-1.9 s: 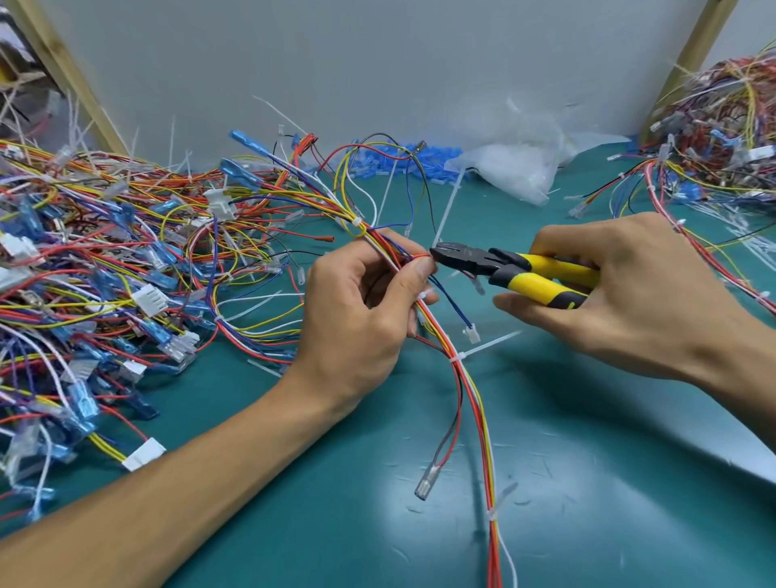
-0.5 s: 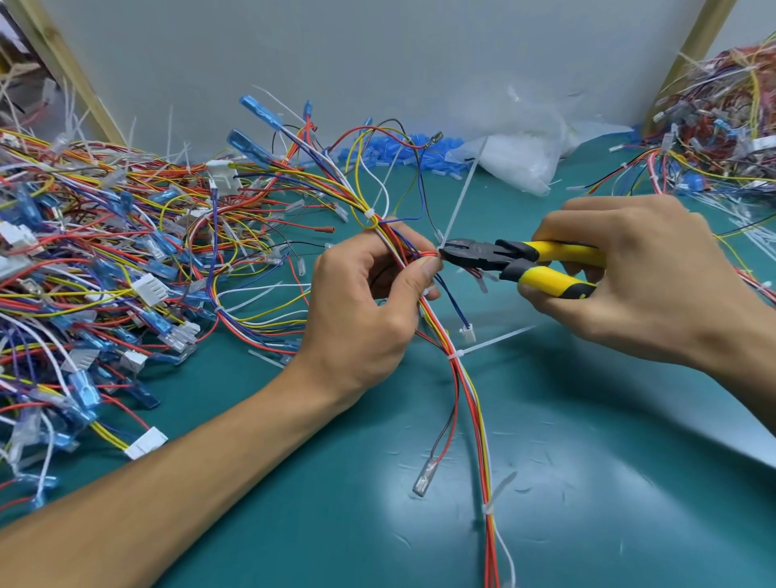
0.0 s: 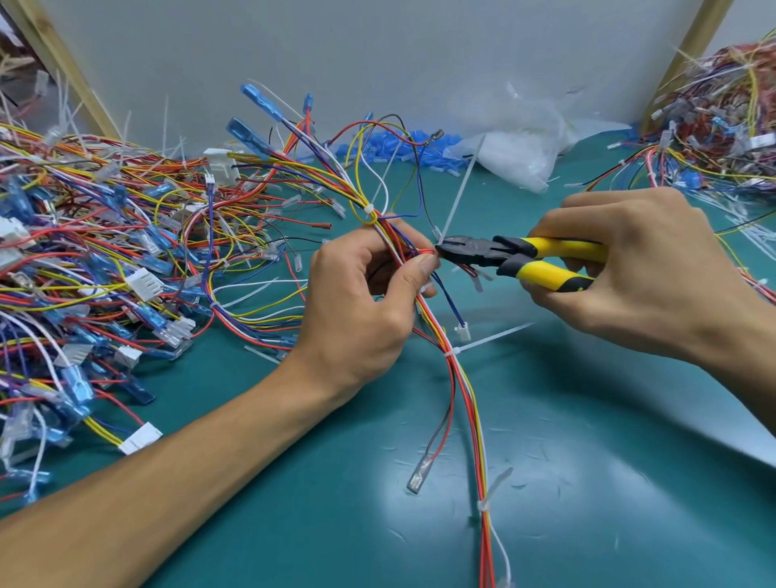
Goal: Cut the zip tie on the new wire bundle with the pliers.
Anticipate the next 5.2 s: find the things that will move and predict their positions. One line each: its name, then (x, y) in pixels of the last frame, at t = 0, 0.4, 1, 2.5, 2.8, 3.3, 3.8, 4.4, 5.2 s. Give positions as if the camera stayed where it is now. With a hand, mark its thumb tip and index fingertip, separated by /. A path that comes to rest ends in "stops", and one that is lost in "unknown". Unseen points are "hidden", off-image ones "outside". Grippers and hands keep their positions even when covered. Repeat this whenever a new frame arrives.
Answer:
yellow and black cutting pliers: (512, 256) (512, 258) (526, 236) (518, 257) (509, 268) (506, 272) (506, 271) (510, 260) (513, 253)
multicolored wire bundle with zip ties: (451, 353) (452, 354) (455, 350) (463, 311) (463, 312) (462, 312) (461, 311) (468, 306) (481, 300)
left hand: (425, 256)/(432, 258) (427, 256)/(434, 258) (428, 249)/(433, 253) (420, 246)/(417, 218) (424, 245)/(419, 214) (423, 246)/(421, 210) (421, 244)/(420, 211) (421, 238)/(420, 240) (434, 250)/(439, 256)
right hand: (534, 269)/(536, 265) (544, 270)/(541, 275) (539, 266)/(549, 279) (513, 288)/(540, 282) (504, 295)/(528, 291) (499, 302)/(529, 303) (500, 298)/(528, 297) (499, 294)/(526, 292) (536, 265)/(536, 266)

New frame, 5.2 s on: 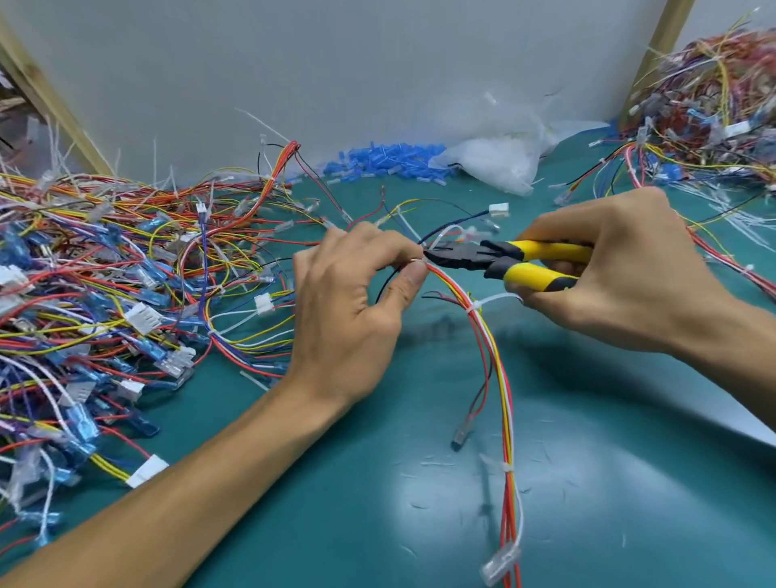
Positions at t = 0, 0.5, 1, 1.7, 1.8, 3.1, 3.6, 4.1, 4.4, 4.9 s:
yellow and black cutting pliers: (500, 259) (496, 264) (503, 276) (520, 293) (520, 290) (521, 224) (510, 272) (512, 269) (501, 283) (500, 278)
multicolored wire bundle with zip ties: (473, 308) (480, 311) (501, 335) (516, 383) (517, 372) (438, 311) (417, 294) (419, 291) (415, 294) (426, 280)
left hand: (423, 263)/(428, 268) (414, 265)/(416, 273) (434, 277)/(435, 281) (448, 298)/(459, 310) (457, 294)/(460, 304) (396, 262)/(392, 277) (367, 235)/(371, 251) stops
right hand: (522, 271)/(524, 270) (506, 296)/(509, 272) (513, 303)/(497, 279) (526, 301)/(509, 296) (528, 308)/(525, 300) (519, 260)/(545, 247) (522, 271)/(524, 232) (533, 236)/(538, 206) (537, 232)/(530, 216) (514, 267)/(521, 241)

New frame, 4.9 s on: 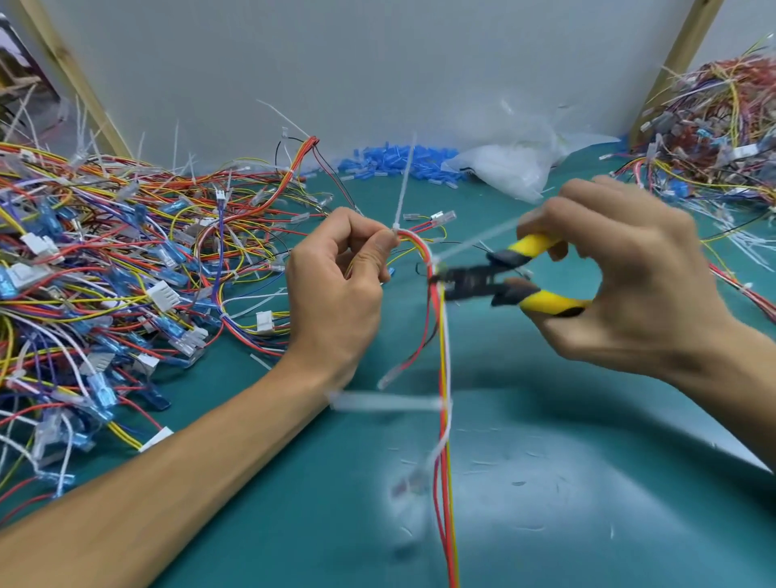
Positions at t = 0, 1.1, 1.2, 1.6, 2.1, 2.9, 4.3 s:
yellow and black cutting pliers: (507, 279) (549, 217) (516, 250) (506, 254) (509, 261) (503, 255) (497, 268)
multicolored wire bundle with zip ties: (435, 276) (478, 245) (497, 264) (433, 257) (433, 257) (429, 248) (461, 278)
left hand: (385, 231)/(387, 246) (419, 251)/(414, 264) (420, 254)/(414, 265) (422, 261)/(417, 269) (424, 262)/(418, 270) (409, 256)/(416, 262) (432, 262)/(432, 295)
right hand: (521, 269)/(529, 245) (528, 242)/(546, 224) (509, 279)/(519, 249) (501, 279)/(512, 252) (516, 280)/(538, 270) (503, 276)/(534, 258) (503, 291)/(538, 282)

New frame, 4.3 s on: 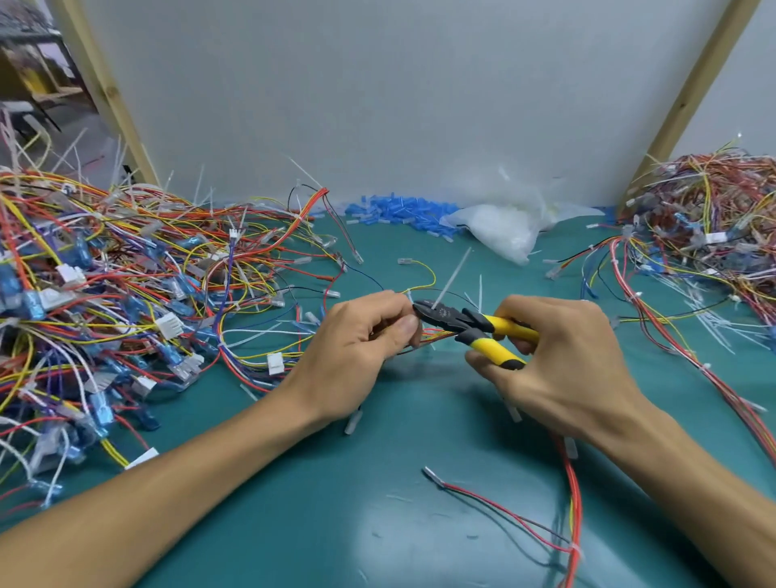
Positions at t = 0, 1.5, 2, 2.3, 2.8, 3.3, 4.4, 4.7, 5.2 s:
yellow and black cutting pliers: (473, 329) (484, 326) (487, 339) (481, 335) (477, 336) (482, 346) (486, 343) stops
multicolored wire bundle with zip ties: (439, 336) (513, 396) (516, 394) (521, 412) (533, 422) (534, 424) (537, 414) stops
left hand: (414, 318)/(411, 348) (418, 325)/(430, 346) (420, 333)/(428, 357) (417, 327)/(426, 352) (414, 330)/(423, 356) (415, 336)/(424, 361) (412, 331)/(418, 357) stops
right hand: (476, 351)/(509, 346) (480, 345)/(488, 315) (494, 347)/(539, 360) (482, 357)/(515, 355) (482, 354)/(491, 335) (500, 360)/(531, 366) (506, 357)/(521, 361) (495, 353)/(525, 365) (501, 358)/(519, 362)

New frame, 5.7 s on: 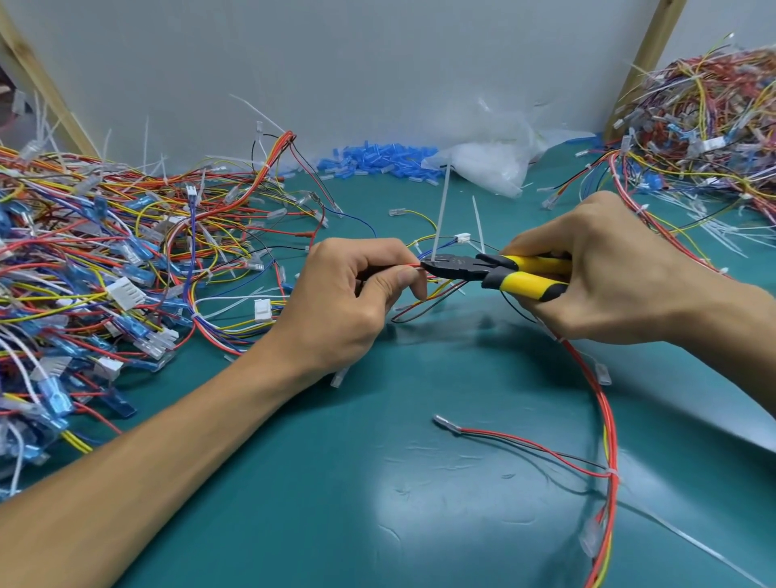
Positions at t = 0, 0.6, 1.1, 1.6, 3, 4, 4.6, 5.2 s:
yellow and black cutting pliers: (492, 272) (507, 230) (518, 228) (520, 249) (534, 239) (499, 254) (494, 258) (505, 251)
multicolored wire bundle with zip ties: (563, 342) (490, 262) (470, 237) (462, 247) (469, 232) (478, 263) (469, 272) (476, 260)
left hand: (410, 266)/(420, 294) (407, 260)/(419, 289) (384, 235)/(400, 262) (384, 237)/(402, 258) (377, 232)/(396, 247) (430, 245)/(429, 237) (416, 252)/(418, 254) (415, 244)/(429, 270)
right hand: (511, 288)/(548, 296) (511, 249)/(539, 272) (515, 260)/(548, 261) (515, 289)/(518, 276) (530, 278)/(511, 268) (512, 283)/(529, 283) (504, 283)/(501, 264) (525, 271)/(530, 282)

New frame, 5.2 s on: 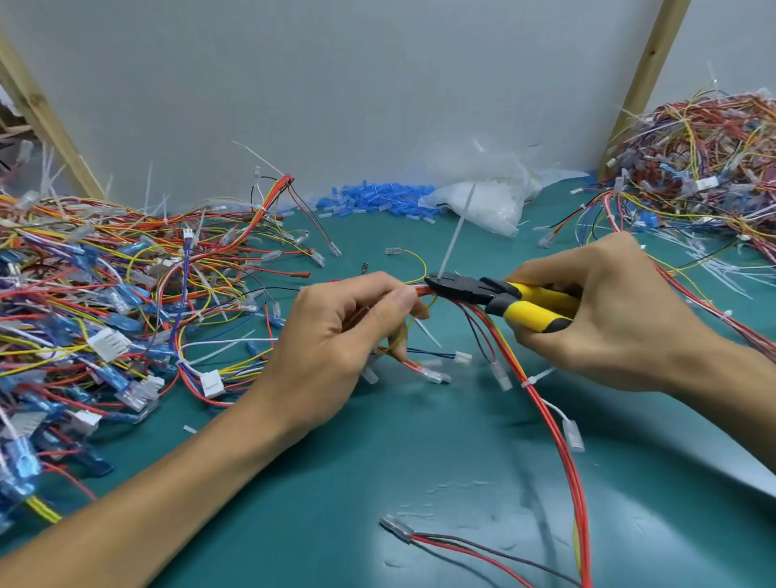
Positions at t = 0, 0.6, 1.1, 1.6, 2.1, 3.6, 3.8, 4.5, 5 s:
yellow and black cutting pliers: (500, 297) (497, 294) (493, 312) (500, 313) (501, 316) (482, 310) (481, 304) (481, 311) (490, 314)
multicolored wire bundle with zip ties: (469, 308) (471, 310) (466, 328) (472, 333) (466, 340) (459, 319) (454, 304) (449, 310) (452, 318)
left hand: (406, 292)/(422, 317) (403, 293)/(410, 313) (406, 299)/(411, 320) (410, 304)/(416, 323) (406, 306)/(410, 328) (398, 292)/(413, 304) (401, 288)/(412, 298) (412, 291)/(402, 304) (414, 295)/(405, 308)
right hand: (521, 318)/(526, 329) (505, 318)/(517, 299) (509, 329)/(536, 333) (515, 338)/(521, 328) (516, 330)/(529, 333) (486, 349)/(504, 337) (473, 347)/(509, 351) (483, 360)/(499, 355) (490, 353)/(522, 343)

